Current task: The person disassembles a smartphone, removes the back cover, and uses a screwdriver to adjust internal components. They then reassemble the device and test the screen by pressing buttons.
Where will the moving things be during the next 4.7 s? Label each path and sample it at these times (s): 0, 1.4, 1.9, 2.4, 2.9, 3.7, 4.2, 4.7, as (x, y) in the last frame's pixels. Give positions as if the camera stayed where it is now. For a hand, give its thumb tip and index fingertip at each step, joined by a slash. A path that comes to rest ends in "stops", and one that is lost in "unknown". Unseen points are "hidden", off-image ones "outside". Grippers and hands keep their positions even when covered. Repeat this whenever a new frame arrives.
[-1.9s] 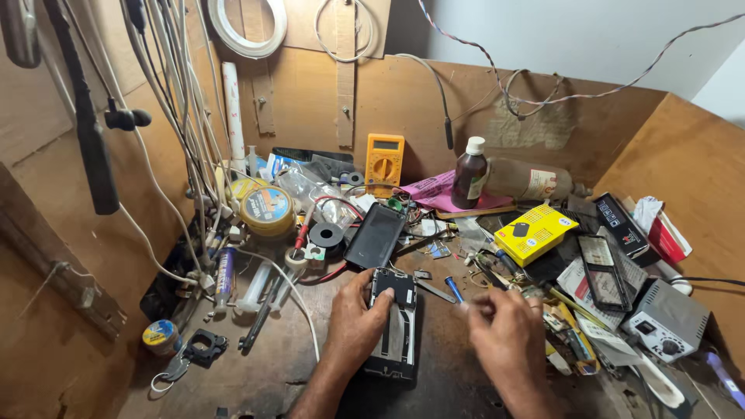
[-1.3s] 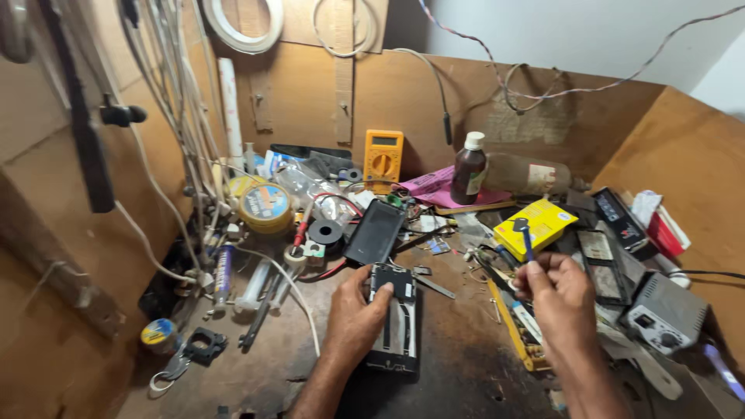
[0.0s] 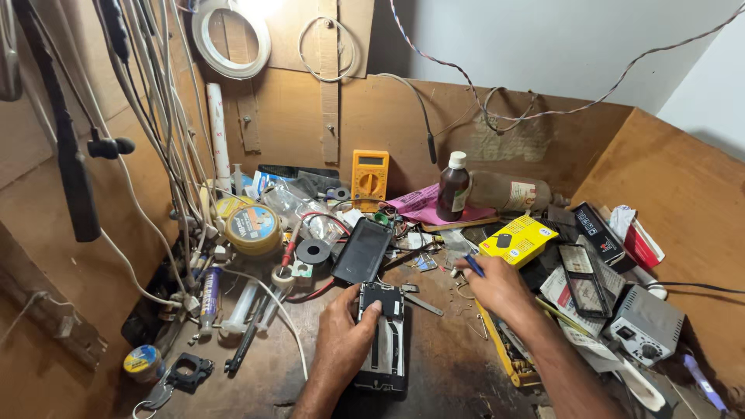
blue screwdriver: (475, 267) (463, 250) (459, 257) (437, 276) (421, 281) (379, 302) (376, 302) (382, 302)
opened smartphone with exposed internals: (382, 336) (373, 330) (370, 329) (368, 330) (360, 329) (361, 338) stops
left hand: (377, 304)/(367, 288) (367, 298)/(359, 284) (364, 299)/(356, 284) (364, 301)/(358, 284) (342, 287)/(352, 283) (352, 301)/(354, 303) (347, 302)/(349, 303) (346, 304)/(349, 302)
right hand: (466, 271)/(458, 263) (448, 261)/(447, 258) (448, 273)/(444, 270) (420, 292)/(428, 285) (412, 288)/(422, 283) (367, 310)/(376, 305) (361, 313)/(369, 308) (363, 313)/(368, 311)

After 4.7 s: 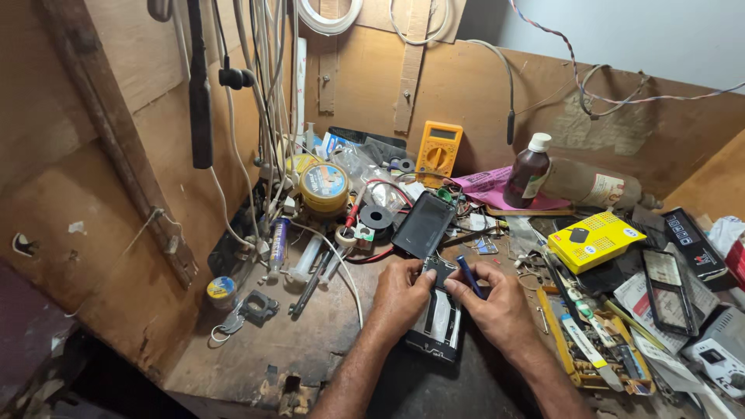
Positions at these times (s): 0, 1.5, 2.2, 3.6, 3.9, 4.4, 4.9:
blue screwdriver: (470, 277) (464, 279) (454, 280) (452, 297) (440, 296) (440, 293) (439, 281)
opened smartphone with exposed internals: (439, 310) (433, 313) (429, 311) (419, 308) (416, 310) (413, 314) (412, 316)
left hand: (432, 273)/(432, 272) (427, 274)/(427, 274) (423, 274)/(424, 274) (414, 272)/(415, 263) (410, 273)/(413, 265) (407, 275)/(407, 272) (408, 279)/(407, 278)
right hand: (449, 285)/(452, 284) (448, 284)/(454, 282) (440, 284)/(450, 282) (436, 298)/(442, 295) (422, 300)/(428, 294) (422, 291)/(431, 289) (427, 287)/(434, 286)

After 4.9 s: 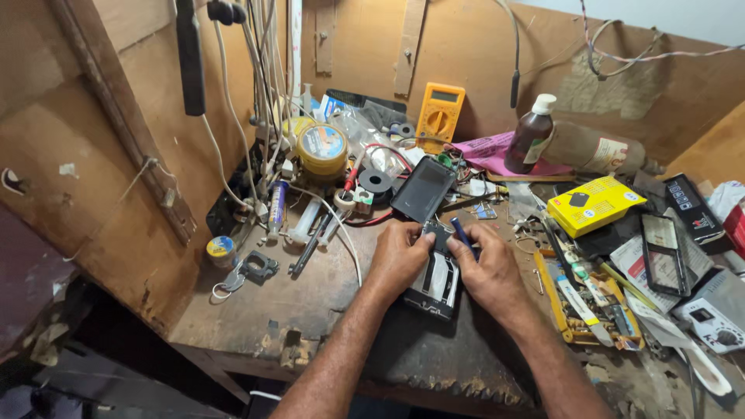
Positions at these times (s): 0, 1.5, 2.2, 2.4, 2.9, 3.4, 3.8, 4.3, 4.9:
blue screwdriver: (463, 237) (463, 237) (491, 204) (495, 215) (488, 226) (486, 227) (484, 227) (476, 221) (473, 208)
right hand: (451, 243)/(457, 242) (446, 245)/(455, 245) (474, 211)/(476, 207) (483, 211)/(484, 208) (483, 222)/(498, 195) (480, 223)/(493, 197) (477, 224)/(492, 198) (465, 218)/(479, 203) (451, 209)/(474, 203)

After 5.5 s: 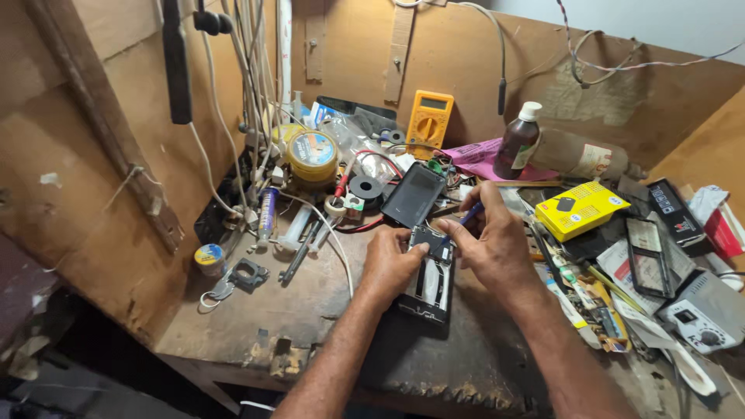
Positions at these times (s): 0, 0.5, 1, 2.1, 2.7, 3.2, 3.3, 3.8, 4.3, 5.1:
blue screwdriver: (469, 216) (472, 218) (474, 223) (501, 237) (496, 247) (484, 260) (478, 267) (470, 269) (466, 263) (481, 296)
opened smartphone with exposed internals: (428, 277) (429, 277) (429, 276) (448, 290) (448, 299) (437, 310) (436, 311) (428, 314) (426, 312) (439, 340)
left hand: (427, 247)/(419, 241) (427, 245)/(419, 242) (427, 245)/(423, 244) (445, 259)/(441, 255) (443, 268)/(438, 267) (433, 281)/(424, 272) (433, 281)/(420, 257) (425, 288)/(420, 263) (423, 287)/(418, 261) (440, 310)/(439, 281)
right hand: (443, 226)/(467, 211) (445, 224)/(469, 208) (448, 228)/(475, 215) (472, 241)/(506, 228) (467, 249)/(499, 236) (461, 270)/(482, 247) (457, 270)/(478, 249) (438, 265)/(474, 256) (437, 265)/(466, 251) (454, 295)/(481, 288)

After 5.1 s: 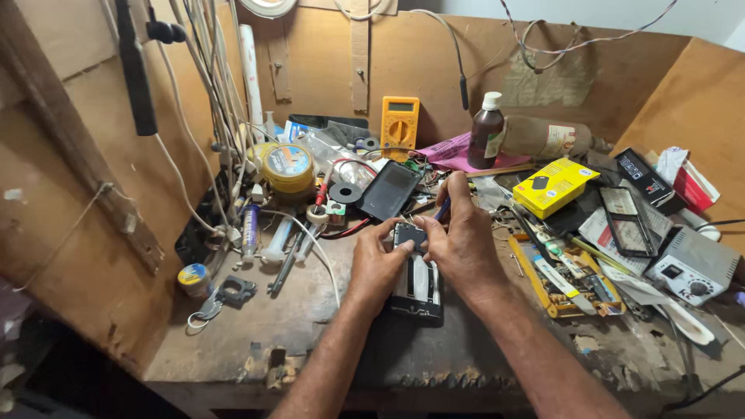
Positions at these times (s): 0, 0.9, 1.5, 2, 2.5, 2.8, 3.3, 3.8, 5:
blue screwdriver: (442, 211) (467, 248) (551, 233) (495, 233) (444, 233) (451, 226) (452, 238) (457, 248) (467, 253)
opened smartphone with exposed internals: (417, 274) (443, 333) (413, 303) (395, 244) (384, 202) (389, 195) (395, 204) (407, 225) (471, 264)
left hand: (413, 244)/(410, 222) (418, 258)/(406, 234) (407, 257)/(393, 232) (398, 236)/(393, 222) (389, 217)/(382, 211) (391, 213)/(385, 203) (395, 216)/(385, 203) (405, 229)/(387, 208) (407, 198)/(385, 176)
right hand: (419, 217)/(441, 203) (447, 246)/(470, 233) (542, 223)/(568, 207) (480, 231)/(491, 233) (446, 236)/(449, 230) (453, 228)/(457, 222) (455, 240)/(461, 235) (460, 252)/(466, 247) (469, 255)/(480, 255)

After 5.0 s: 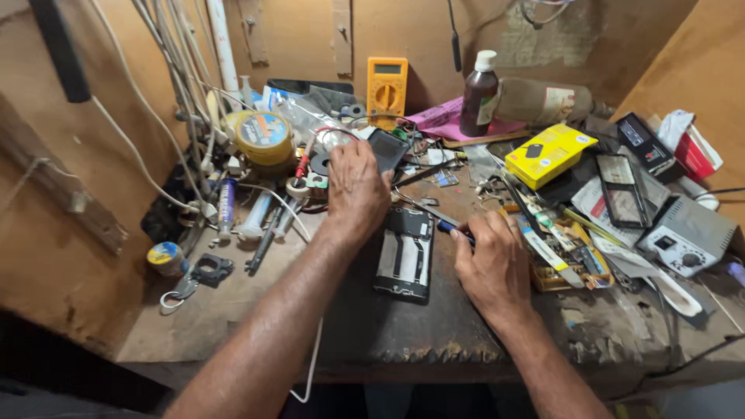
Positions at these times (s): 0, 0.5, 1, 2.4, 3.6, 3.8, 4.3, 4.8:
opened smartphone with exposed internals: (405, 254) (405, 254) (405, 254) (405, 254) (405, 254) (405, 254) (438, 301) (450, 312)
black phone back cover: (383, 152) (385, 157) (383, 161) (440, 223) (466, 230) (470, 235) (484, 237) (489, 233)
left hand: (392, 173)/(368, 149) (394, 183)/(367, 157) (399, 187)/(365, 147) (468, 247)/(389, 196) (509, 266)/(432, 209) (454, 233)/(415, 223) (453, 286)/(377, 247) (454, 305)/(395, 268)
right hand: (456, 233)/(467, 232) (459, 234)/(471, 235) (466, 237)/(478, 237) (484, 238)/(459, 239) (510, 242)/(490, 241) (521, 244)/(492, 233) (537, 252)/(495, 242) (539, 265)/(500, 254)

